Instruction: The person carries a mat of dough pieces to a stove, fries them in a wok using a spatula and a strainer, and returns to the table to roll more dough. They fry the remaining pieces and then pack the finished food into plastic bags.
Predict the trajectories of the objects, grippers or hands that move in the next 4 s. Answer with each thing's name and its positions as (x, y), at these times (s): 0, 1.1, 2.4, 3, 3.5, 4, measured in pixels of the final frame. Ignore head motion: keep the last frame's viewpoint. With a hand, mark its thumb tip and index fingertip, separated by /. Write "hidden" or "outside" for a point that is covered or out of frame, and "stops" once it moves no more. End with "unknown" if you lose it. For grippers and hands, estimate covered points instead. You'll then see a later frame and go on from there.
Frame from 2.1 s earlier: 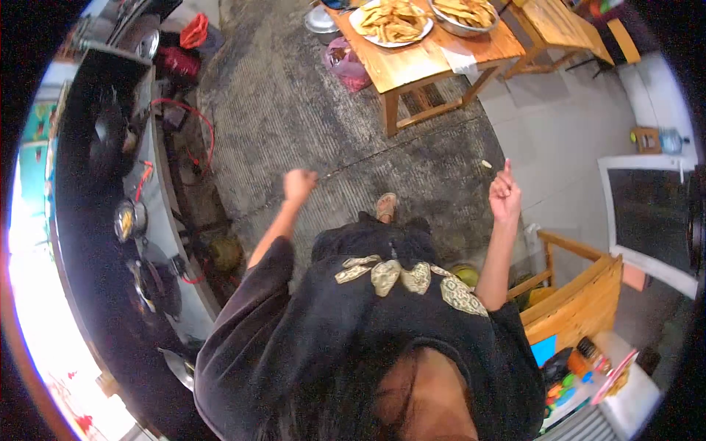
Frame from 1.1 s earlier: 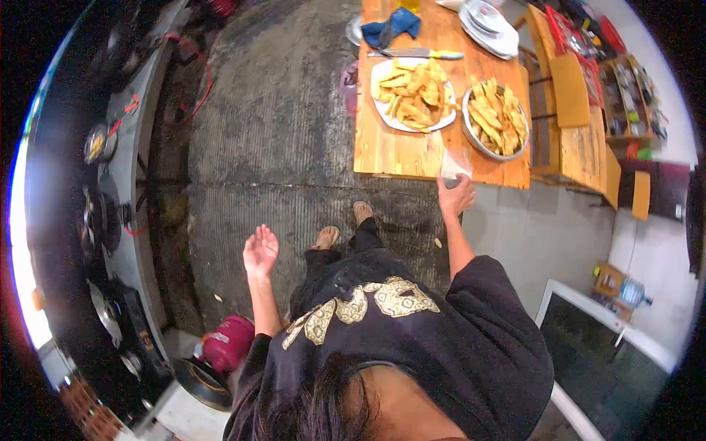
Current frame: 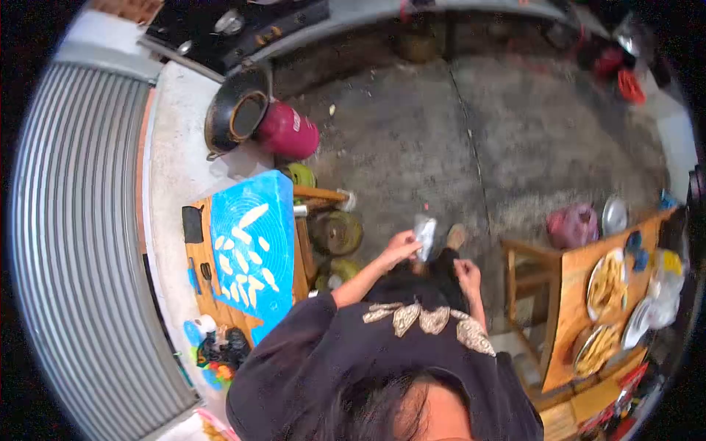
small clear plastic pouch: (424, 236) (270, 149) (297, 108) (305, 120) (304, 126) (304, 130)
left hand: (422, 243)/(417, 245) (272, 147)/(274, 152) (310, 90)/(310, 95) (322, 106)/(321, 107) (325, 107)/(322, 108) (321, 109)/(322, 114)
right hand: (456, 260)/(458, 265) outside outside outside outside outside

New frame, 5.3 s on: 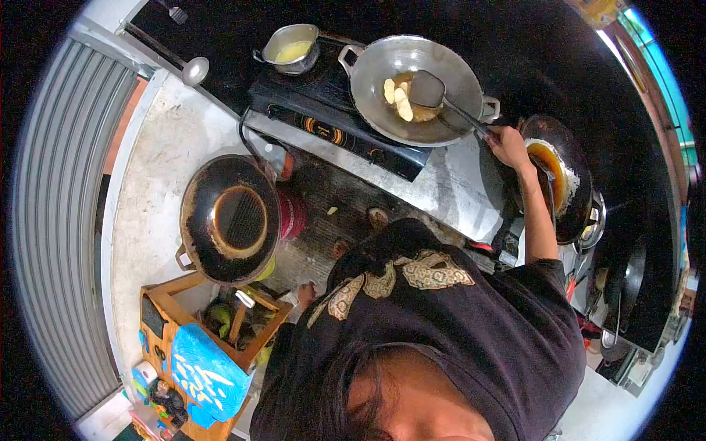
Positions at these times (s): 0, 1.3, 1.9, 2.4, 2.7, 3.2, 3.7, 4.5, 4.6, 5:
metal spatula: (451, 105) (451, 96) (434, 102) (443, 97) (452, 87) (459, 97) (472, 98) (429, 97) (434, 98) (449, 82)
batch of pale dough pieces: (398, 98) (399, 98) (397, 103) (400, 99) (403, 96) (404, 95) (404, 96) (411, 103) (411, 103) (417, 94)
right hand: (488, 137)/(490, 129) (480, 130)/(484, 124) (475, 134)/(477, 126) (481, 130)/(484, 124) (483, 124)/(486, 117) (492, 122)/(495, 117) (494, 134)/(499, 129) (464, 129)/(467, 124) (467, 129)/(469, 123) (479, 121)/(475, 104)

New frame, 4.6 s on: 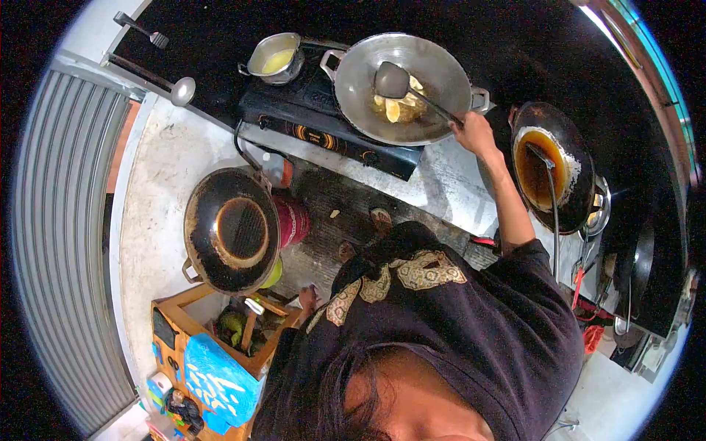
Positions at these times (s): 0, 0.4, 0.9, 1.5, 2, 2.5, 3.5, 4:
small clear plastic pouch: (295, 302) (298, 301) (301, 296) (349, 249) (427, 305) (425, 402) outside (397, 440)
metal spatula: (417, 95) (432, 76) (426, 107) (471, 154) hidden hidden hidden hidden
batch of pale dough pieces: (396, 101) (402, 92) (404, 102) (422, 115) (422, 115) hidden hidden hidden
left hand: (313, 285)/(313, 286) (318, 286)/(319, 290) (319, 280)/(319, 283) (353, 265)/(351, 263) (435, 320)/(434, 317) (426, 309)/(424, 308) outside outside
right hand: (454, 123)/(456, 117) (467, 114)/(461, 96) (464, 145)/(453, 125) (439, 241)/(443, 238) (442, 326)/(441, 320) (427, 414)/(428, 419) outside outside

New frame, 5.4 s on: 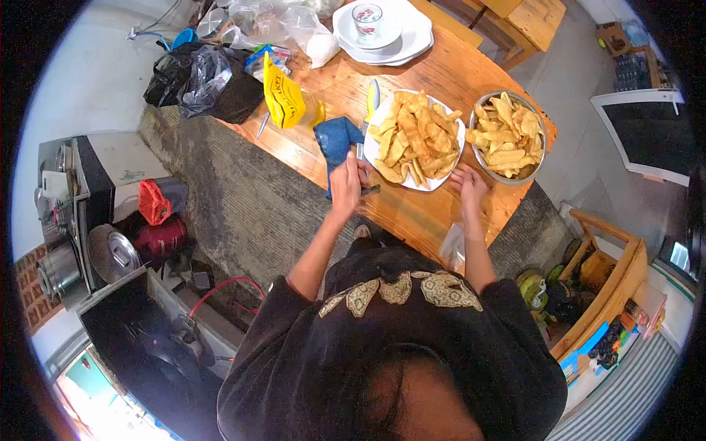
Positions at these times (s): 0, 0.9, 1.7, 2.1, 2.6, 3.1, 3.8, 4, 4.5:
white plate of fried snacks: (415, 139) (311, 60) stops
small plastic bag of white powder: (321, 47) (321, 47) (281, 17) (227, 93) (187, 160) (196, 161) (199, 152) (207, 155) (218, 158)
large clear plastic bag of supplies: (270, 22) (270, 22) (270, 22) (270, 22) (270, 22) (277, 37) (262, 32) (233, 20) (241, 18)
left hand: (353, 153)/(367, 163) (218, 219)/(244, 205) (209, 73)/(196, 55) (173, 105)/(178, 89) (171, 149)/(178, 147) (181, 144)/(186, 141) (189, 133)/(194, 139) (197, 136)/(200, 140) (211, 142)/(212, 145)
right hand: (465, 170)/(459, 167) (327, 207)/(338, 188) outside (144, 83)/(149, 82) (232, 41)/(237, 46) (270, 24)/(279, 19) (250, 24)/(259, 24) (235, 20)/(239, 16) (281, 39)/(280, 43)

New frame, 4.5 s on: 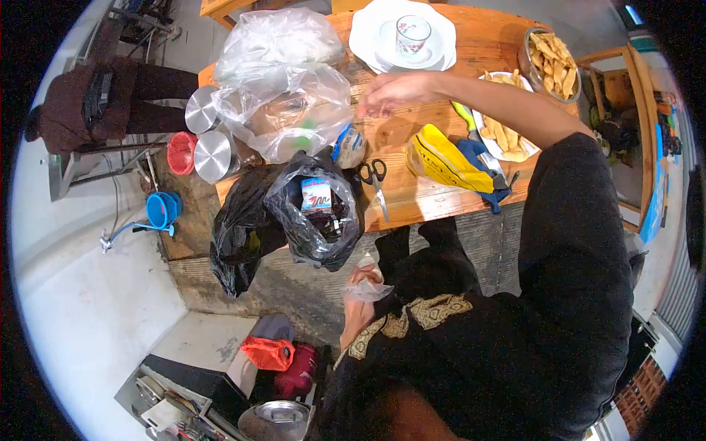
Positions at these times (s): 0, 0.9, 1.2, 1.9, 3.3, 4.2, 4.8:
small plastic bag of white powder: (366, 283) (385, 219) (385, 220) (364, 199) (414, 339) (422, 284) (407, 238)
left hand: (373, 282)/(376, 282) (394, 216)/(399, 216) (396, 227)/(399, 224) (376, 210)/(376, 188) (386, 335)/(395, 329) (419, 270)/(413, 259) (413, 235)/(395, 217)
right hand: (367, 106)/(361, 114) (357, 139)/(333, 119) (345, 139)/(336, 117) (384, 201)/(360, 192) (392, 290)/(400, 278) (433, 274)/(435, 273) (419, 229)/(415, 220)

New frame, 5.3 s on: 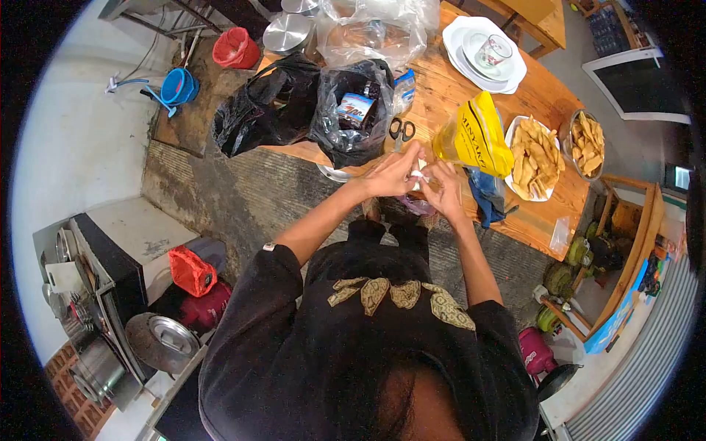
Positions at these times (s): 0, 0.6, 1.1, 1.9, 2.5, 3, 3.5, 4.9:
small plastic bag of white powder: (419, 173) (415, 173) (416, 172) (408, 165) (406, 163) (407, 161) (410, 164) (413, 158)
left hand: (415, 179)/(419, 155) (412, 169)/(411, 158) (417, 164)/(416, 160) (412, 168)/(417, 162) (410, 180)/(410, 171) (413, 181)/(412, 174) (418, 179)/(414, 164) (370, 60)/(373, 52)
right hand: (423, 180)/(426, 172) (420, 174)/(425, 171) (421, 167)/(424, 169) (418, 171)/(418, 164) (418, 173)/(419, 172) (418, 172)/(418, 173) (422, 180)/(427, 177) (413, 107)/(410, 95)

